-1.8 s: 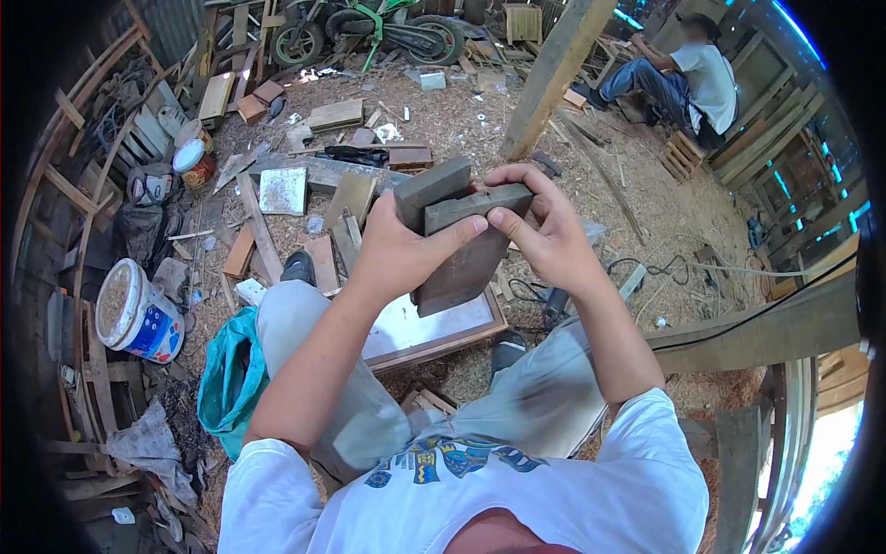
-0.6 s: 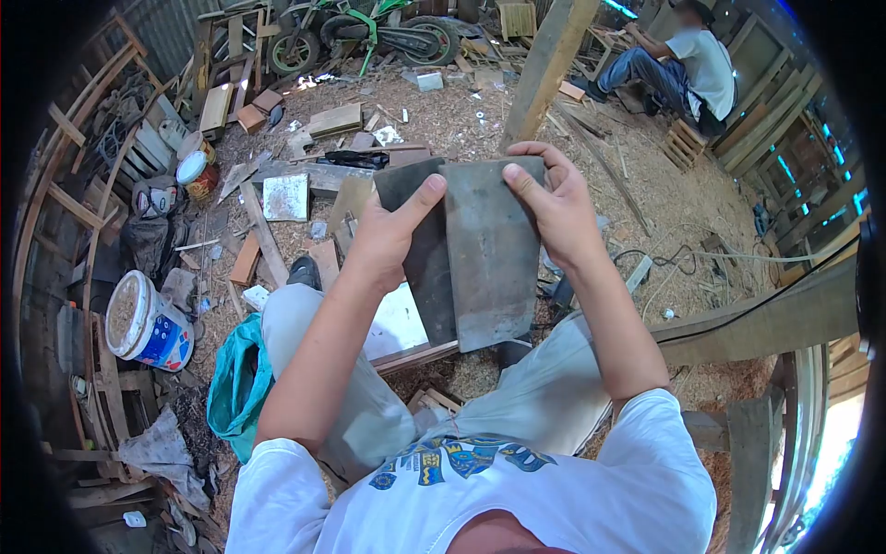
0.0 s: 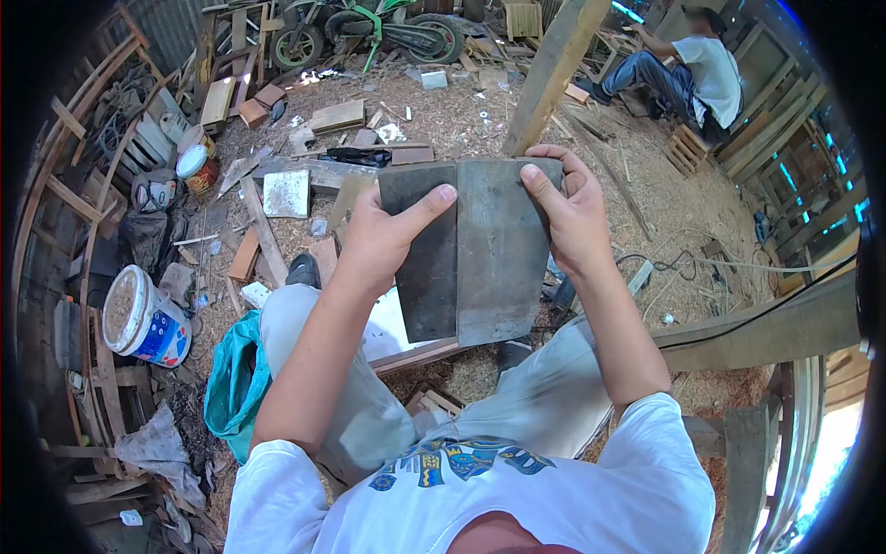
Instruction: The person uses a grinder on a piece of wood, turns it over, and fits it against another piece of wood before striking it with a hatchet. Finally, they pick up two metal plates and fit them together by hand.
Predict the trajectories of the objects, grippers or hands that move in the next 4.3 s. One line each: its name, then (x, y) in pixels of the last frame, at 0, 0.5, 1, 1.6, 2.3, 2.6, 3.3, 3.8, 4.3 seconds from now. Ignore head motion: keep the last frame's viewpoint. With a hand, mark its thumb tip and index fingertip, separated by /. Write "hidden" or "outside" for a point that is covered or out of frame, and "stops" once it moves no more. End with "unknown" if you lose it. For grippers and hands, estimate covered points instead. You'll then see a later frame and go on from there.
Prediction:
left hand: (450, 186)/(442, 179) (448, 186)/(439, 179) (452, 190)/(440, 182) (447, 194)/(437, 180) (449, 195)/(436, 182) (449, 194)/(435, 181) (452, 197)/(435, 185) (453, 199)/(436, 185) (458, 214)/(438, 186)

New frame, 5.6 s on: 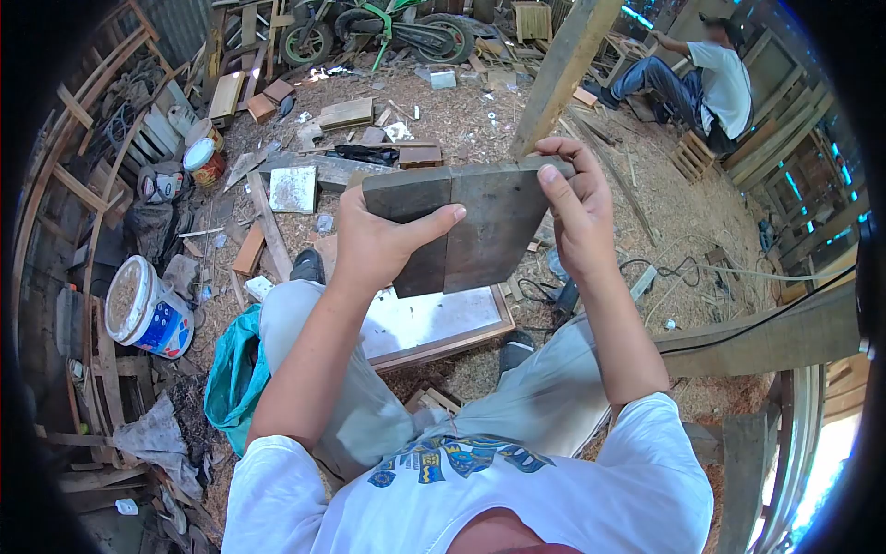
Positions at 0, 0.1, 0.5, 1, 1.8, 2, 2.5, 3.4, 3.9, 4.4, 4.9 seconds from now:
wide wooden board, grey on one face and brown on the other: (496, 224) (488, 217) (430, 179) (380, 182) (375, 195) (375, 195) (354, 195) (398, 220) (472, 310) (487, 295) (494, 293)
narrow dark wooden board: (414, 235) (408, 229) (351, 205) (313, 208) (325, 207) (324, 206) (303, 210) (331, 239) (387, 309) (402, 329) (414, 336)
square wooden stick: hidden hidden (445, 246) (445, 246) (445, 246) (445, 246) (430, 251) (460, 180) (518, 193) (543, 210) (556, 207)
left hand: (458, 210)/(442, 188) (452, 207)/(435, 185) (385, 173)/(366, 156) (341, 176)/(321, 165) (345, 208)/(329, 195) (345, 208)/(329, 195) (325, 207)/(307, 193) (357, 213)/(340, 200) (431, 297)/(413, 267) (434, 326)/(426, 299) (443, 328)/(439, 303)
right hand: (540, 165)/(542, 144) (550, 157)/(546, 139) (533, 149)/(523, 149) (451, 215)/(463, 210) (446, 258)/(448, 243) (446, 261)/(448, 245) (449, 254)/(445, 245) (453, 192)/(454, 179) (526, 194)/(524, 158) (552, 223)/(555, 193) (564, 216)/(573, 187)

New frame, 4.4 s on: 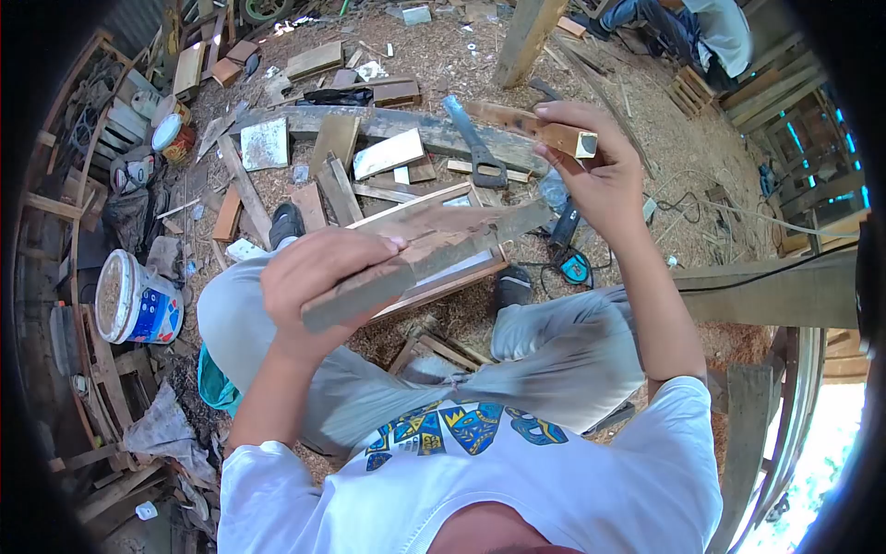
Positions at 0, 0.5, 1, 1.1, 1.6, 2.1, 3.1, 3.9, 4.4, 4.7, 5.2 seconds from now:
wide wooden board, grey on one face and brown on the other: (464, 233) (472, 230) (490, 290) (485, 290) (476, 290) (478, 291) (451, 272) (439, 294) (440, 290) (441, 283) (438, 278)
narrow dark wooden board: (363, 284) (373, 294) (403, 291) (399, 291) (394, 294) (395, 295) (374, 284) (371, 303) (371, 300) (374, 296) (372, 292)
square wooden stick: (529, 127) (545, 124) (493, 196) (489, 202) (476, 209) (475, 212) (494, 184) (470, 202) (470, 195) (468, 184) (465, 181)
left hand: (401, 276)/(388, 245) (411, 278)/(402, 248) (447, 273)/(428, 236) (438, 269)/(422, 232) (428, 265)/(414, 225) (431, 263)/(421, 230) (402, 245)/(389, 216) (392, 244)/(385, 234) (389, 238)/(385, 230) (392, 227)/(389, 222) (392, 229)/(386, 220)
right hand: (542, 144)/(543, 108) (556, 137)/(564, 103) (497, 208)/(487, 171) (496, 216)/(478, 182) (483, 231)/(457, 191) (482, 235)/(455, 199) (496, 204)/(478, 171) (471, 219)/(458, 194) (482, 212)/(458, 190) (468, 206)/(460, 183) (468, 205)/(460, 183)

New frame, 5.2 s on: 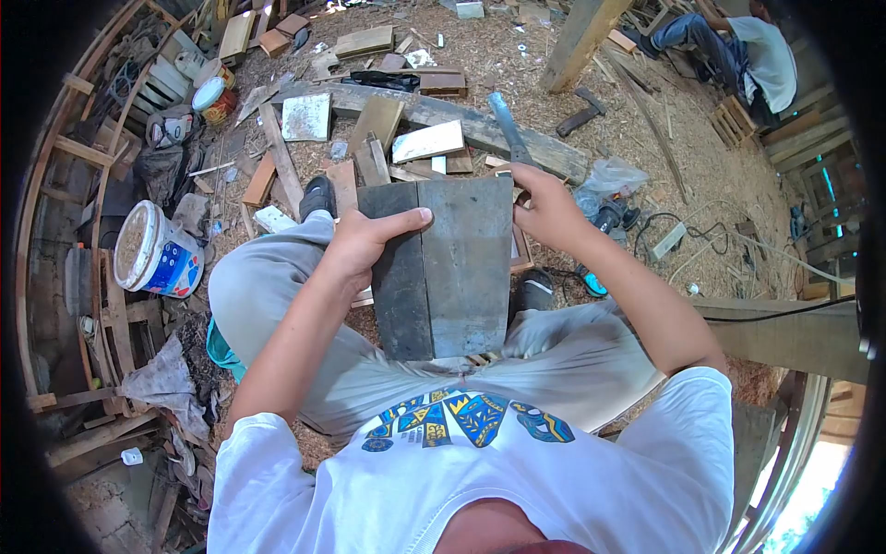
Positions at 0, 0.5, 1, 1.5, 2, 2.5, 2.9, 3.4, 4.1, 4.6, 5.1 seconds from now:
wide wooden board, grey on one face and brown on the other: (465, 266) (460, 218) (487, 203) (515, 134) (505, 142) (450, 180) (383, 199) (333, 207) (463, 245) (499, 243) (479, 184)
narrow dark wooden board: (397, 271) (384, 236) (426, 235) (426, 226) (427, 235) (439, 248) stops
square wooden stick: (504, 175) (513, 137) hidden hidden hidden hidden hidden hidden hidden hidden hidden
left hand: (427, 211)/(421, 202) (425, 216)/(411, 197) (452, 246)/(456, 221) (355, 159)/(378, 159) (368, 203)/(378, 203) (352, 169)/(411, 143) (344, 167)/(379, 141) (297, 186)/(318, 161) (508, 304)/(486, 160) (546, 262)/(519, 170) (394, 184)/(440, 108)
right hand: (503, 200)/(499, 177) (547, 117)/(556, 113) (516, 167)/(497, 187) (552, 173)/(541, 141) (546, 174)/(532, 140) (522, 206)/(495, 172) (488, 227)/(483, 224) (475, 220)/(478, 228) (522, 247)/(529, 257) (537, 263)/(530, 273) (553, 202)/(549, 207)

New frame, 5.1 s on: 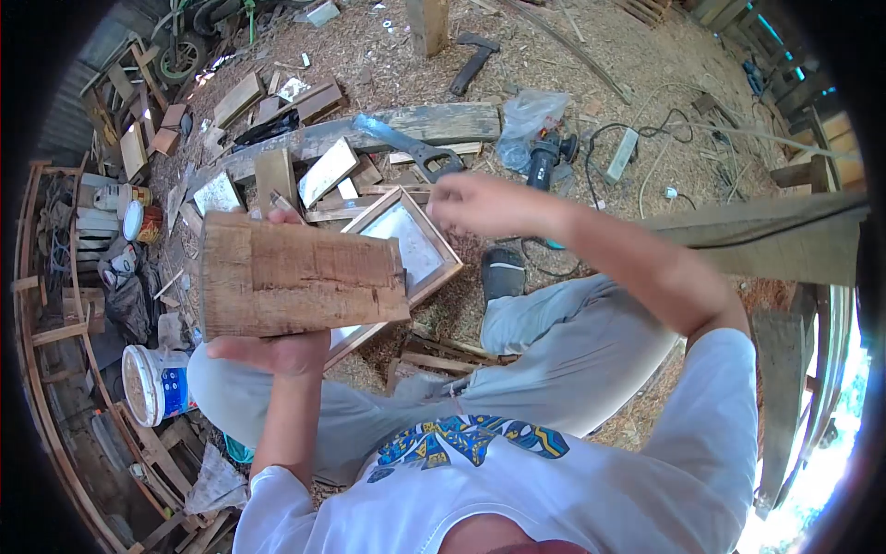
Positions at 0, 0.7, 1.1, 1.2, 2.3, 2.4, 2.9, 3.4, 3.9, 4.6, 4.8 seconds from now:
wide wooden board, grey on one face and brown on the other: (298, 277) (355, 91) (415, 79) (416, 85) (426, 91) (428, 90) (424, 90) (415, 93) (409, 98) (426, 93) (452, 90)
hatchet with dark wooden handle: (473, 62) (474, 62) (481, 58) (484, 57) (444, 92) (446, 91) (448, 94) (444, 92) (437, 94) (458, 91) (480, 76)
left hand: (200, 365)/(235, 213) (283, 84)/(325, 61) (404, 74)/(401, 65) (410, 81)/(402, 70) (408, 58)/(412, 52) (411, 57)/(411, 52) (413, 58)/(413, 61) (399, 65)/(403, 71) (390, 72)/(392, 78) (408, 56)/(402, 67) (447, 45)/(437, 61)
right hand: (430, 208)/(436, 210) (451, 79)/(473, 80) (462, 70)/(466, 72) (468, 65)/(468, 65) (457, 118)/(460, 125) (458, 117)/(461, 123) (458, 118)/(461, 130) (453, 111)/(454, 126) (448, 112)/(452, 126) (467, 109)/(461, 131) (489, 97)/(481, 113)

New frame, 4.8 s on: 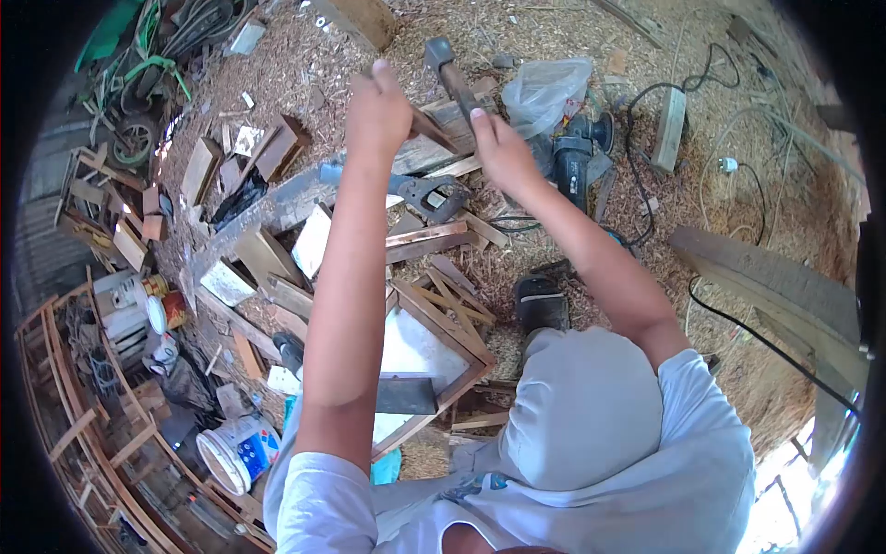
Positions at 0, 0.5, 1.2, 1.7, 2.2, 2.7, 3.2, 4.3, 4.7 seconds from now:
wide wooden board, grey on one face and brown on the other: (415, 122) (424, 126) (415, 121) (411, 128) (414, 131) (389, 136) (379, 145) stops
hatchet with dark wooden handle: (451, 78) (434, 55) (425, 35) (433, 54) (435, 99) (411, 124) (414, 74) (404, 125) (368, 41)
left hand: (378, 59)/(378, 80) (383, 55)/(387, 78) (371, 64)/(381, 86) (364, 68)/(378, 92) (368, 67)/(381, 93) (340, 85)/(348, 102) (312, 115)/(339, 118) (327, 93)/(358, 118) (321, 102)/(358, 126)
right hand: (475, 110)/(472, 128) (463, 88)/(456, 110) (447, 64)/(436, 84) (457, 82)/(451, 113) (456, 116)/(450, 158) (435, 137)/(451, 154) (434, 103)/(437, 145) (425, 138)/(450, 169) (393, 74)/(404, 121)

